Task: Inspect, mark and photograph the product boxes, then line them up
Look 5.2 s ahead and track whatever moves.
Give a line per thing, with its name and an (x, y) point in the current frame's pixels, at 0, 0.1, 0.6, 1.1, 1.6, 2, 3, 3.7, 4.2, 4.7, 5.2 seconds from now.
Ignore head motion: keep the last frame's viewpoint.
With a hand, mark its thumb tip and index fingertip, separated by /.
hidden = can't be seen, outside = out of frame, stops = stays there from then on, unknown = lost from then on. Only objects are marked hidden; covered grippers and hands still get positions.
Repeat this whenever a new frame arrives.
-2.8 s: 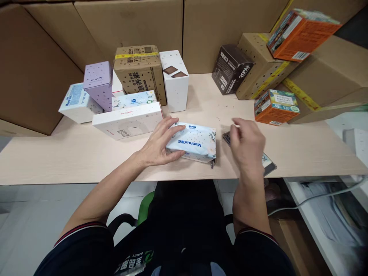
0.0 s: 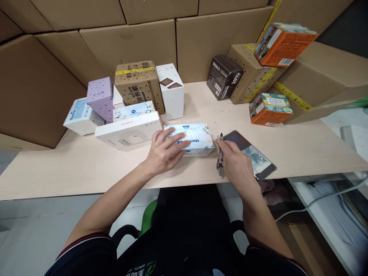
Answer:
white and blue tissue pack: (189, 140) (189, 139) (189, 139) (190, 140) (181, 137) (170, 132) (185, 139) (189, 140) (189, 140) (214, 106) (191, 97)
black and clear pen: (221, 155) (218, 155) (211, 158) stops
smartphone in clear case: (250, 154) (250, 154) (245, 153) (254, 151) (220, 173) (198, 169) (218, 161) (255, 152) (262, 161) stops
left hand: (183, 150)/(189, 144) (183, 150)/(189, 143) (182, 150)/(188, 142) (183, 149)/(189, 142) (182, 150)/(187, 143) (179, 151)/(184, 149) (181, 151)/(188, 143) (182, 151)/(189, 143) (181, 151)/(189, 142) (177, 150)/(186, 141) (175, 149)/(185, 142)
right hand: (227, 154)/(216, 140) (223, 154)/(214, 142) (234, 157)/(247, 140) (242, 152)/(253, 138) (228, 150)/(195, 148) (214, 147)/(182, 149) (236, 143)/(204, 141) (248, 155)/(255, 141) (196, 155)/(192, 124) (217, 112)/(225, 93) (199, 97)/(202, 95)

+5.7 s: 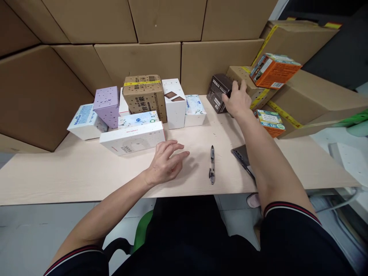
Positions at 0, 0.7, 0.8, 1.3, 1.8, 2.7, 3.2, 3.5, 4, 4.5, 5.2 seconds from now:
dark brown snack box: (221, 93) (220, 110) (220, 115) (190, 155) (194, 158) (201, 154) (193, 158) (192, 165) (189, 158) (192, 150) (190, 140)
left hand: (178, 158)/(188, 153) (174, 152)/(179, 143) (170, 152)/(167, 134) (163, 141)/(164, 128) (163, 139)/(166, 130) (166, 159)/(167, 143) (176, 166)/(171, 130) (172, 161)/(171, 130) (154, 126)/(162, 122) (167, 164)/(163, 123) (176, 156)/(162, 131)

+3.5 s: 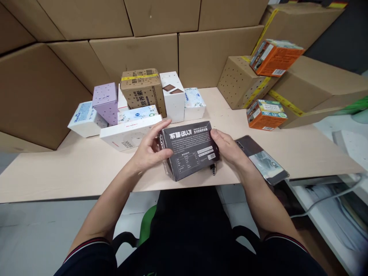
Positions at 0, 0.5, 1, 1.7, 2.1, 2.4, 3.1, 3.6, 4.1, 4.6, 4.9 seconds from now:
black and clear pen: (214, 168) (214, 168) (214, 168) (215, 156) (255, 151) (282, 168) (249, 175) (296, 151) (217, 147) (218, 150) (218, 150)
smartphone in clear case: (263, 159) (263, 159) (263, 159) (263, 159) (263, 159) (263, 159) (263, 159) (263, 159) (263, 159) (255, 155) (256, 154)
dark brown snack box: (190, 150) (185, 144) (185, 134) (183, 125) (199, 138) (201, 141) (201, 140) (199, 136) stops
left hand: (171, 152)/(169, 121) (152, 119)/(160, 116) (167, 155)/(161, 115) (176, 148)/(161, 123) (182, 154)/(175, 128) (183, 155)/(177, 129) (183, 154)/(180, 130) (182, 152)/(175, 124) (181, 149)/(172, 121) stops
right hand: (210, 129)/(202, 137) (212, 167)/(204, 132) (218, 134)/(209, 133) (219, 147)/(210, 148) (232, 141)/(235, 140) (230, 153)/(230, 152) (207, 154)/(202, 151) (248, 140)/(244, 144) (213, 150)/(215, 147) (245, 160)/(260, 146) (247, 159)/(261, 145)

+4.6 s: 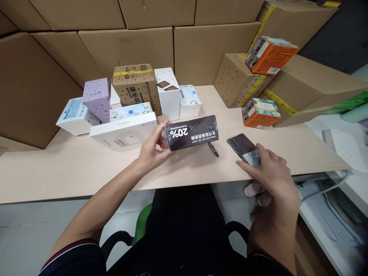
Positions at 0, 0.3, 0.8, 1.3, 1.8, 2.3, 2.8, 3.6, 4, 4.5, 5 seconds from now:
smartphone in clear case: (249, 154) (249, 153) (236, 175) (199, 177) (199, 169) (207, 167) (275, 160) (245, 149) (259, 158) stops
dark brown snack box: (191, 133) (192, 132) (190, 132) (189, 124) (191, 123) (179, 135) (192, 134) (196, 142) (203, 143) (217, 94) (210, 96)
orange and teal printed box: (271, 56) (271, 56) (271, 56) (271, 56) (271, 56) (271, 56) (271, 56) (271, 56) (271, 56) (271, 56) (265, 51)
left hand: (175, 148)/(168, 120) (176, 148)/(168, 120) (175, 147)/(168, 120) (175, 149)/(168, 121) (174, 147)/(169, 121) (175, 149)/(169, 122) (175, 148)/(169, 121) (179, 155)/(175, 132) (179, 161)/(188, 163) (178, 150)/(188, 142) (178, 151)/(189, 142)
right hand: (239, 159)/(255, 144) (241, 158)/(255, 144) (244, 156)/(208, 154) (214, 151)/(174, 155) (213, 149)/(177, 151) (223, 148)/(183, 148) (282, 153)/(271, 140) (235, 153)/(238, 138) (228, 150)/(212, 138) (218, 102)/(230, 81) (243, 62)/(268, 49)

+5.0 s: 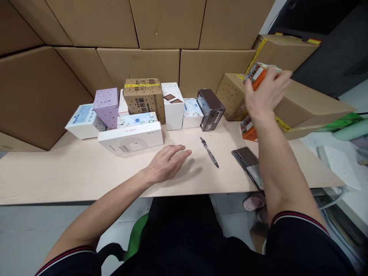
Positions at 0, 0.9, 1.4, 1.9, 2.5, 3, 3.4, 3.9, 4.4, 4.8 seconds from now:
orange and teal printed box: (260, 77) (190, 146) (187, 152) (188, 151) (190, 144) (193, 153) (193, 154) (186, 147) (185, 147) (186, 149)
left hand: (181, 160)/(191, 152) (162, 140)/(173, 132) (180, 151)/(178, 138) (176, 144)/(176, 151) (181, 161)/(171, 130) (184, 173)/(190, 153) (180, 162)/(177, 134) (168, 146)/(167, 137) (169, 145)/(169, 136) (172, 156)/(179, 148)
right hand: (242, 83)/(263, 73) (194, 150)/(195, 136) (184, 168)/(188, 140) (188, 159)/(193, 151) (199, 154)/(197, 153) (204, 148)/(198, 155) (203, 148)/(198, 157) (203, 148)/(206, 139) (201, 148)/(199, 136) (205, 149)/(208, 151)

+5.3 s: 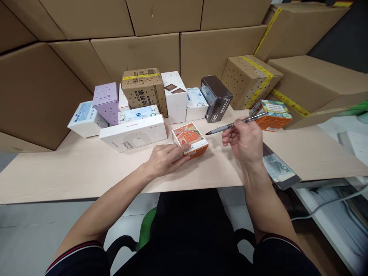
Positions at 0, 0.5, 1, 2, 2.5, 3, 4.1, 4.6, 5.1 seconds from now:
black and clear pen: (236, 124) (225, 127) (228, 124) (223, 123) (221, 136) (213, 136) (216, 140) stops
smartphone in clear case: (275, 165) (275, 165) (275, 165) (275, 165) (275, 165) (275, 165) (271, 160) (210, 163) (196, 159)
orange and teal printed box: (190, 141) (191, 141) (191, 139) (191, 138) (191, 140) (192, 139) (192, 140) (183, 136) hidden
left hand: (188, 157)/(190, 147) (187, 156)/(193, 146) (186, 155)/(193, 145) (187, 155)/(193, 146) (186, 155)/(193, 145) (186, 154)/(189, 144) (186, 154)/(189, 146) (181, 156)/(188, 148) (177, 159)/(175, 161)
right hand: (235, 117)/(235, 125) (203, 123)/(208, 126) (203, 129)/(206, 134) (200, 131)/(203, 136) (213, 137)/(215, 137) (212, 142)/(216, 142) (268, 159)/(269, 145) (223, 148)/(190, 150) (208, 146)/(182, 148)

